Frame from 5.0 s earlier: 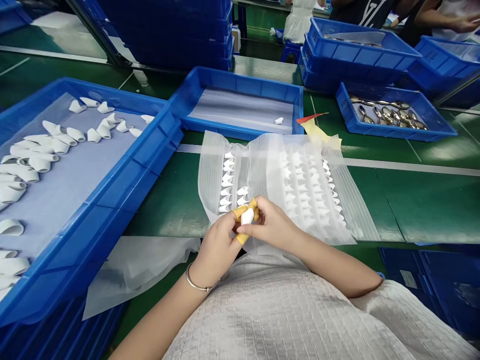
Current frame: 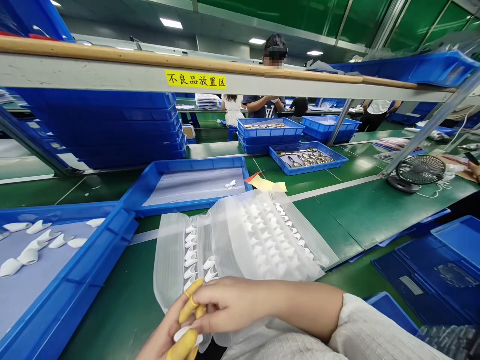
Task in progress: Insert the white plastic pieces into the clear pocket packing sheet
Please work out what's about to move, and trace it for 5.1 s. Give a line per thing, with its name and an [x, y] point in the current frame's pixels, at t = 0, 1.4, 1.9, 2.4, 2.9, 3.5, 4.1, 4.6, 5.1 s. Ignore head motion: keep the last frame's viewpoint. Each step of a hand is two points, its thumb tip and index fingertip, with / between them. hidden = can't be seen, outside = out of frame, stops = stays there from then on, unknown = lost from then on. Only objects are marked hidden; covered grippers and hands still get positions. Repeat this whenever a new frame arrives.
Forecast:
white plastic piece: [187, 336] [210, 306] [209, 308] [207, 305] [209, 304] [209, 307] [217, 308] [207, 303] [214, 296]
left hand: [195, 324]/[200, 279] [216, 316]/[214, 302] [218, 317]/[209, 313] [218, 314]/[208, 309] [218, 315]/[210, 311] [216, 318]/[211, 312] [220, 323]/[217, 315] [210, 312]/[209, 299] [210, 314]/[199, 335]
right hand: [187, 344]/[196, 327] [207, 285]/[218, 296] [201, 301]/[216, 301] [208, 314]/[210, 304] [211, 318]/[212, 307] [213, 311]/[212, 307] [208, 291]/[221, 294] [212, 305]/[218, 303] [204, 304]/[217, 295]

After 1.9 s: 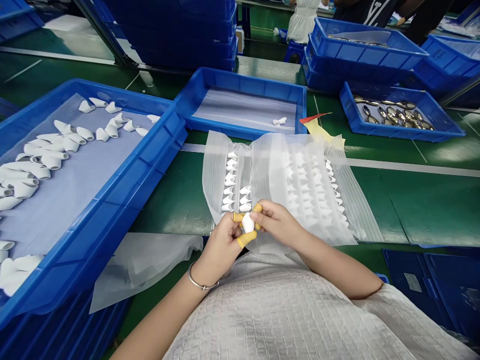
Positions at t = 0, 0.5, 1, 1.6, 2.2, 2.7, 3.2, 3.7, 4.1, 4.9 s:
left hand: [253, 232]/[245, 226] [255, 230]/[245, 222] [254, 231]/[246, 225] [253, 232]/[247, 225] [254, 236]/[251, 230] [249, 226]/[247, 216] [248, 227]/[237, 237] [252, 229]/[246, 221] [254, 233]/[249, 225] [254, 234]/[250, 219]
right hand: [246, 215]/[255, 220] [250, 227]/[252, 220] [251, 231]/[252, 223] [253, 227]/[252, 223] [251, 210]/[260, 217] [254, 223]/[258, 223] [247, 218]/[257, 216] [253, 212]/[258, 219] [251, 210]/[261, 221] [258, 202]/[261, 208]

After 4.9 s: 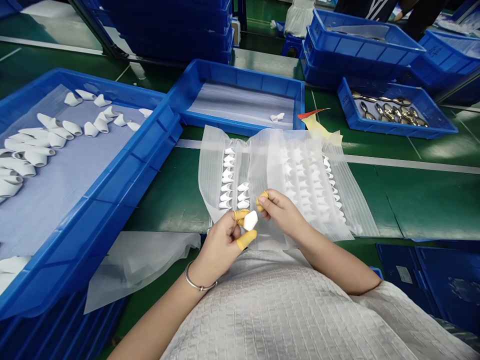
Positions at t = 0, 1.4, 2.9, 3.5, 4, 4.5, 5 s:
left hand: [252, 231]/[249, 216] [248, 224]/[240, 225] [247, 226]/[243, 219] [247, 226]/[242, 223] [249, 226]/[243, 226] [250, 226]/[236, 238] [242, 224]/[235, 234]
right hand: [256, 199]/[259, 204] [252, 223]/[257, 210] [251, 222]/[252, 220] [254, 224]/[252, 212] [254, 225]/[253, 217] [252, 207]/[255, 217] [251, 222]/[256, 228]

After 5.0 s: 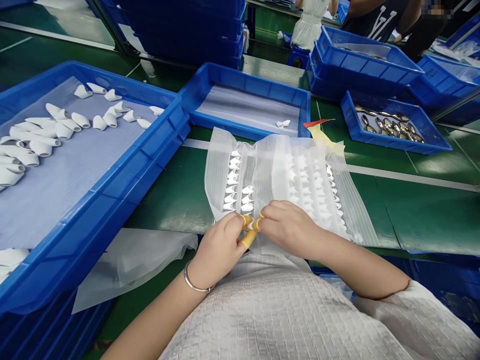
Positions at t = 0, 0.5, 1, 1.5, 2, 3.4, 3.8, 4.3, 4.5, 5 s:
white plastic piece: [251, 225] [249, 222] [256, 221] [258, 221] [251, 223] [247, 175] stops
white plastic piece: hidden hidden hidden hidden hidden [217, 224] [224, 223] [242, 227] [246, 218] [259, 217]
left hand: [248, 227]/[242, 236] [247, 224]/[243, 228] [249, 229]/[249, 228] [253, 229]/[251, 232] [253, 225]/[252, 218] [213, 199]/[216, 195] [203, 195]/[223, 193] [260, 238]/[258, 210] [257, 227]/[245, 194] [257, 229]/[255, 221]
right hand: [260, 225]/[263, 231] [269, 262]/[288, 261] [255, 228]/[265, 233] [265, 230]/[270, 230] [276, 239]/[288, 246] [253, 174]/[253, 179] [244, 186]/[245, 187] [239, 226]/[245, 221] [249, 218]/[253, 219] [249, 224]/[264, 218]

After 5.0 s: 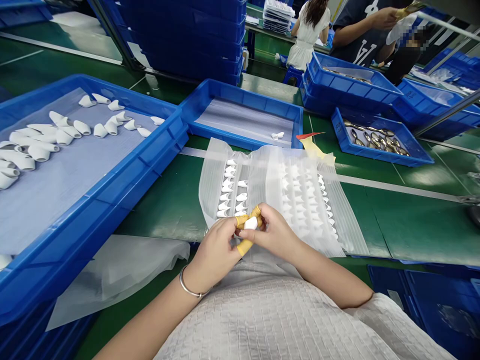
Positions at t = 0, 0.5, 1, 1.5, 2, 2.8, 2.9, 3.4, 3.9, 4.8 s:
white plastic piece: [251, 224] [248, 229] [245, 223] [247, 225] [248, 226] [249, 227] [248, 227] [247, 229] [248, 203] [244, 177]
left hand: [248, 236]/[247, 228] [248, 236]/[249, 225] [244, 231]/[244, 223] [246, 232]/[244, 226] [245, 233]/[242, 233] [246, 234]/[243, 230] [245, 233]/[241, 230] [244, 233]/[242, 230] [240, 232]/[239, 221] [68, 194]/[67, 182]
right hand: [240, 230]/[255, 224] [250, 220]/[255, 225] [253, 222]/[252, 219] [248, 230]/[245, 220] [250, 221]/[252, 229] [250, 223]/[252, 233] [249, 231]/[251, 230] [248, 239]/[250, 228] [249, 197]/[253, 203] [257, 177]/[260, 179]

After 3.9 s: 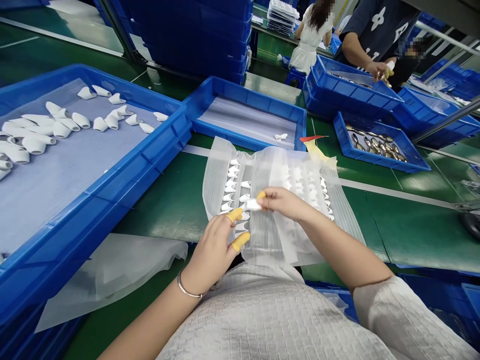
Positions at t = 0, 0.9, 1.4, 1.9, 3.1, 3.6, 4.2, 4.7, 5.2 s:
white plastic piece: [253, 204] [246, 177] stops
white plastic piece: hidden hidden hidden hidden [237, 229] [252, 223] [254, 232] [251, 222] [252, 225]
left hand: [245, 234]/[244, 222] [67, 190]/[66, 178] outside [2, 219]/outside [247, 226]/[237, 200] [253, 236]/[251, 219] [252, 240]/[254, 233] [252, 232]/[251, 214] [250, 232]/[247, 232]
right hand: [255, 199]/[258, 204] [262, 178]/[264, 180] [277, 197]/[277, 199] [280, 204]/[279, 200] [245, 237]/[251, 237] [259, 221]/[261, 224] [255, 212]/[263, 230] [261, 220]/[257, 226] [257, 222]/[259, 229]

